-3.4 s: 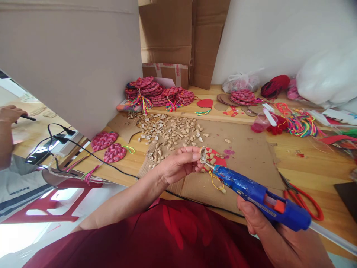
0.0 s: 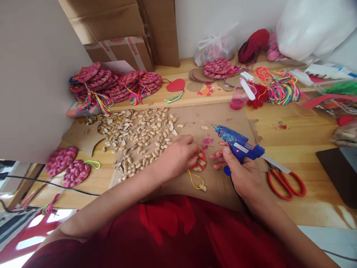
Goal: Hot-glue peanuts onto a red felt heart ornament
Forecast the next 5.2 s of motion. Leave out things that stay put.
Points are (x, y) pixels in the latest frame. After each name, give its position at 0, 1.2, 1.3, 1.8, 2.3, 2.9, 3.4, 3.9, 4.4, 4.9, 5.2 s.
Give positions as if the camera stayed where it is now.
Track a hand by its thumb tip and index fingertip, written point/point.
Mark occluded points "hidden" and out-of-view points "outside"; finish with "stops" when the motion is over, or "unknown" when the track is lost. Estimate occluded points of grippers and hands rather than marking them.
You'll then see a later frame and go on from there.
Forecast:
blue hot glue gun: (238, 144) (230, 146) (230, 146) (231, 145) (230, 146) (233, 146) (228, 146) (227, 146) (235, 144) (233, 145) (232, 145)
left hand: (197, 154)/(197, 157) (199, 156)/(197, 155) (199, 156)/(197, 155) (198, 155)/(196, 155) (198, 155)/(198, 155) (196, 156)/(202, 154) (197, 160)/(203, 157) (198, 161)/(203, 157) (194, 160)/(204, 154) (202, 169)/(206, 158) (204, 171)/(206, 156)
right hand: (223, 147)/(220, 145) (217, 150)/(214, 152) (216, 149)/(213, 151) (217, 149)/(214, 150) (215, 153)/(212, 152) (217, 150)/(214, 149) (214, 152)/(212, 148) (212, 151)/(210, 148) (219, 148)/(218, 146) stops

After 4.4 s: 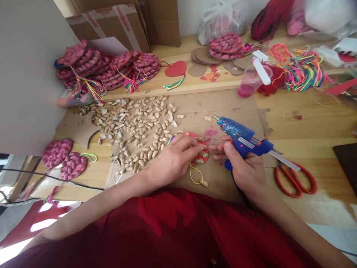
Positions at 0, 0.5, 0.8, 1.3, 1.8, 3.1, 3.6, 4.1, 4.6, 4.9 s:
blue hot glue gun: (243, 138) (240, 138) (239, 139) (240, 138) (247, 135) (282, 133) (287, 210) (250, 241) (246, 240) (245, 233)
peanut shell half: hidden hidden hidden hidden hidden (187, 128) (165, 153) (151, 167) (155, 168) (156, 169)
left hand: (196, 154)/(207, 148) (204, 164)/(209, 152) (206, 166)/(208, 149) (207, 168)/(203, 155) (201, 153)/(201, 139) (188, 133)/(184, 131) (158, 159)/(167, 153) (140, 174)/(156, 168) (144, 176)/(160, 167) (147, 176)/(160, 168)
right hand: (224, 142)/(222, 140) (223, 143)/(221, 141) (222, 143)/(220, 141) (224, 142)/(221, 142) (230, 140)/(226, 138) (275, 137)/(257, 133) (234, 215)/(229, 211) (210, 246)/(210, 221) (205, 247)/(206, 224) (205, 243)/(208, 224)

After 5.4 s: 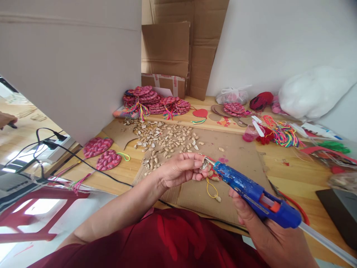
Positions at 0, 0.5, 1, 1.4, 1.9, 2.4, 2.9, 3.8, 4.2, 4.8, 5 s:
blue hot glue gun: (256, 194) (256, 193) (255, 192) (254, 192) (253, 192) (251, 191) (245, 189) (244, 191) stops
left hand: (202, 164)/(203, 165) (202, 164)/(202, 164) (201, 163)/(202, 164) (200, 162)/(201, 165) (200, 162)/(201, 164) (199, 162)/(201, 162) (202, 160)/(200, 158) (202, 164)/(202, 163) stops
right hand: (236, 199)/(235, 202) (235, 201)/(234, 198) (235, 200)/(233, 196) (234, 199)/(234, 201) (233, 196)/(235, 203) (235, 196)/(235, 199) (239, 189)/(234, 200) (232, 192)/(230, 197) (229, 195)/(228, 196) (232, 200)/(228, 191) (230, 200)/(227, 192)

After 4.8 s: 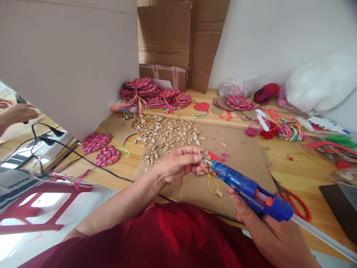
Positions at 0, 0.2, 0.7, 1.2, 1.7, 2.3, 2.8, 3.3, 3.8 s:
blue hot glue gun: (250, 191) (250, 191) (251, 193) (250, 198) stops
right hand: (236, 198)/(231, 188) (234, 198)/(231, 189) (235, 200)/(232, 197) (234, 206)/(230, 198) (233, 203)/(230, 202) (233, 202)/(231, 202) (231, 204)/(228, 196) (234, 205)/(230, 196) (233, 202)/(232, 205)

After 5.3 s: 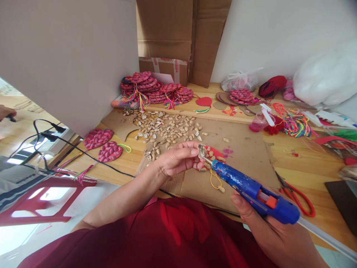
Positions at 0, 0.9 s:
blue hot glue gun: (253, 191) (240, 195)
right hand: (236, 195)/(239, 204) (230, 193)/(230, 192)

